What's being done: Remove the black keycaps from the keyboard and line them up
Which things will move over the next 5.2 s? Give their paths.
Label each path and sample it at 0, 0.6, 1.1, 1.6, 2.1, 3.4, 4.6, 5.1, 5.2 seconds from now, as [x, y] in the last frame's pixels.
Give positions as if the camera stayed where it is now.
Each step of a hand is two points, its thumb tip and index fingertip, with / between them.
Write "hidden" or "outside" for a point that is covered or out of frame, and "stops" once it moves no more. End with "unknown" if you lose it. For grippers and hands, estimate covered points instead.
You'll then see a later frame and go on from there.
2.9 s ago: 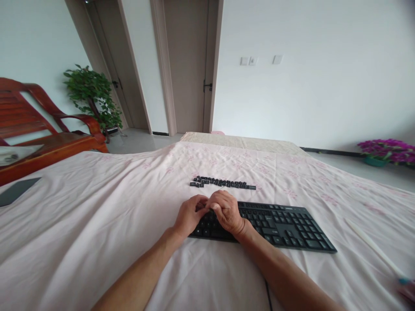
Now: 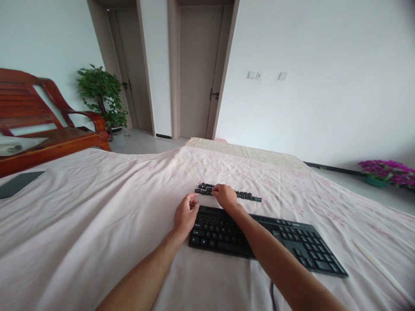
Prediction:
wire keycap puller with black handle: hidden [230, 211] [226, 218] hidden hidden hidden [236, 204] [235, 219] [235, 219]
left hand: [196, 205]/[197, 196] [209, 212]/[214, 210] [219, 227]/[222, 222] [222, 226]/[220, 226] [228, 223]/[224, 226] [210, 217]/[214, 206] [213, 220]/[217, 212] [222, 226]/[226, 219] [223, 227]/[225, 220]
right hand: [214, 192]/[214, 192] [230, 198]/[225, 207] [221, 212]/[222, 221] [219, 212]/[221, 224] [230, 214]/[226, 226] [222, 195]/[221, 195] [236, 189]/[229, 199] [234, 212]/[231, 219] [231, 214]/[229, 221]

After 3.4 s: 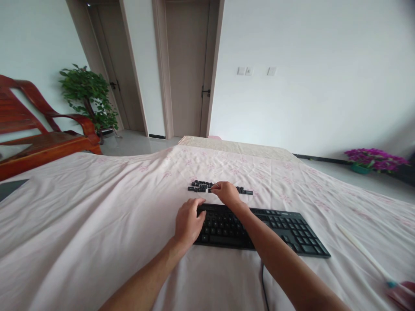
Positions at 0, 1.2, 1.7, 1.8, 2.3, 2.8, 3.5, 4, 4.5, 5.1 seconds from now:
wire keycap puller with black handle: hidden [226, 198] [224, 212] [224, 212] hidden hidden [219, 207] hidden hidden [236, 206]
black keycap: hidden hidden hidden hidden hidden hidden [211, 207] [212, 189] [212, 190] [214, 192]
left hand: [202, 213]/[205, 202] [205, 215]/[209, 208] [214, 220]/[218, 214] [214, 221]/[217, 215] [221, 221]/[218, 219] [222, 219]/[223, 219] [212, 211]/[208, 195] [207, 204]/[202, 192] [207, 204]/[203, 193] [213, 213]/[218, 206]
right hand: [214, 191]/[214, 190] [225, 184]/[219, 194] [223, 206]/[221, 213] [221, 208]/[220, 215] [219, 209]/[218, 219] [228, 209]/[224, 220] [217, 206]/[215, 206] [216, 190]/[216, 191] [215, 189]/[215, 192] [233, 192]/[226, 197]

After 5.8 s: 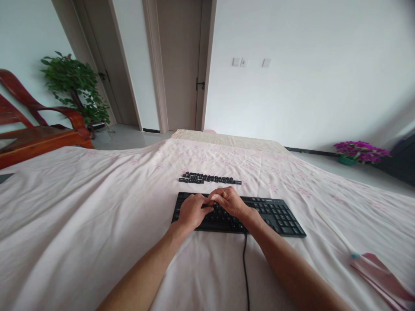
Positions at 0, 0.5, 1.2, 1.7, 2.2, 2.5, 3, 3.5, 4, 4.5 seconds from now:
black keycap: hidden hidden hidden [210, 198] [208, 198] [206, 195] [205, 196] [209, 184] [205, 181] [206, 181]
left hand: [211, 209]/[211, 205] [215, 204]/[213, 209] [208, 210]/[212, 194] [208, 208]/[213, 195] [207, 198]/[209, 198] [206, 199]/[203, 194] [205, 201]/[202, 189] [202, 198]/[201, 186] [202, 201]/[208, 196] [202, 201]/[208, 197]
right hand: [210, 195]/[209, 204] [217, 197]/[216, 208] [218, 187]/[212, 187] [214, 205]/[215, 203] [211, 199]/[211, 199] [209, 196]/[208, 196] [209, 197]/[209, 197] [212, 184]/[212, 185] [209, 181]/[208, 182] [210, 181]/[209, 182]

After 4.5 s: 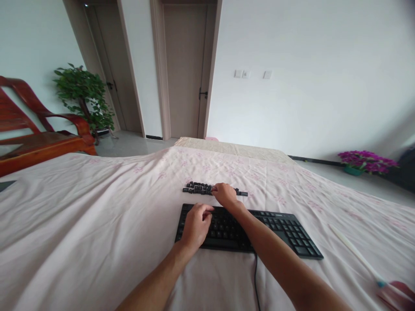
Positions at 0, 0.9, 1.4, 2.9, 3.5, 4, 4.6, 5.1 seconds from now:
wire keycap puller with black handle: hidden [232, 219] hidden hidden hidden hidden [237, 196] [242, 214]
left hand: [208, 215]/[214, 210] [219, 223]/[223, 217] [228, 225]/[225, 223] [213, 205]/[205, 192] [211, 204]/[206, 193] [214, 211]/[220, 208] [215, 213]/[222, 211] [222, 220]/[228, 216]
right hand: [215, 192]/[214, 193] [229, 211]/[229, 219] [226, 209]/[227, 223] [222, 198]/[223, 199] [219, 193]/[220, 194] [221, 193]/[221, 195] [235, 187]/[232, 195] [240, 205]/[239, 212]

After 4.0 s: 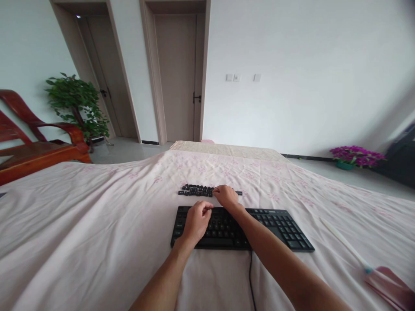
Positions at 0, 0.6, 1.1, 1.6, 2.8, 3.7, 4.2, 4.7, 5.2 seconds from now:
wire keycap puller with black handle: hidden [230, 195] [235, 212] hidden [225, 214] hidden hidden [235, 197] [236, 214]
black keycap: hidden hidden hidden hidden [218, 211] [217, 194] stops
left hand: [208, 211]/[213, 207] [210, 213]/[216, 211] [216, 219]/[221, 215] [224, 224]/[224, 220] [218, 214]/[214, 198] [208, 205]/[205, 198] [209, 203]/[209, 201] [214, 209]/[216, 206] [222, 219]/[228, 215]
right hand: [216, 194]/[215, 195] [227, 186]/[225, 194] [232, 203]/[232, 210] [223, 210]/[225, 220] [225, 210]/[220, 209] [220, 193]/[220, 194] [217, 194]/[219, 195] [234, 184]/[229, 194] [233, 206]/[232, 216]

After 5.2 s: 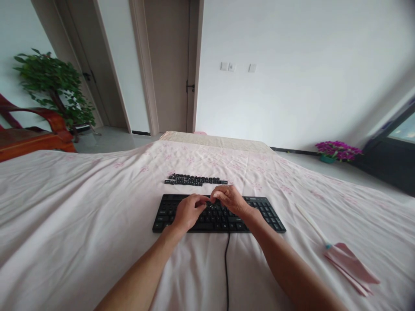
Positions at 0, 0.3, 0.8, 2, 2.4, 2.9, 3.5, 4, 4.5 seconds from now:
wire keycap puller with black handle: [216, 200] hidden hidden [213, 197] [215, 195] [218, 191] [221, 187] [221, 203] hidden
black keycap: hidden hidden hidden [207, 197] [209, 185] [205, 184] stops
left hand: [204, 205]/[209, 201] [205, 209]/[210, 205] [215, 207]/[214, 207] [206, 201]/[202, 188] [207, 205]/[209, 204] [205, 204]/[208, 203] [206, 205]/[210, 202] [211, 207]/[215, 204] [218, 209]/[215, 204]
right hand: [213, 191]/[213, 201] [209, 194]/[210, 206] [217, 193]/[216, 208] [211, 198]/[210, 198] [211, 184]/[212, 185] [207, 184]/[209, 186] [218, 175]/[215, 184] [216, 194]/[216, 204] [216, 200]/[217, 202]

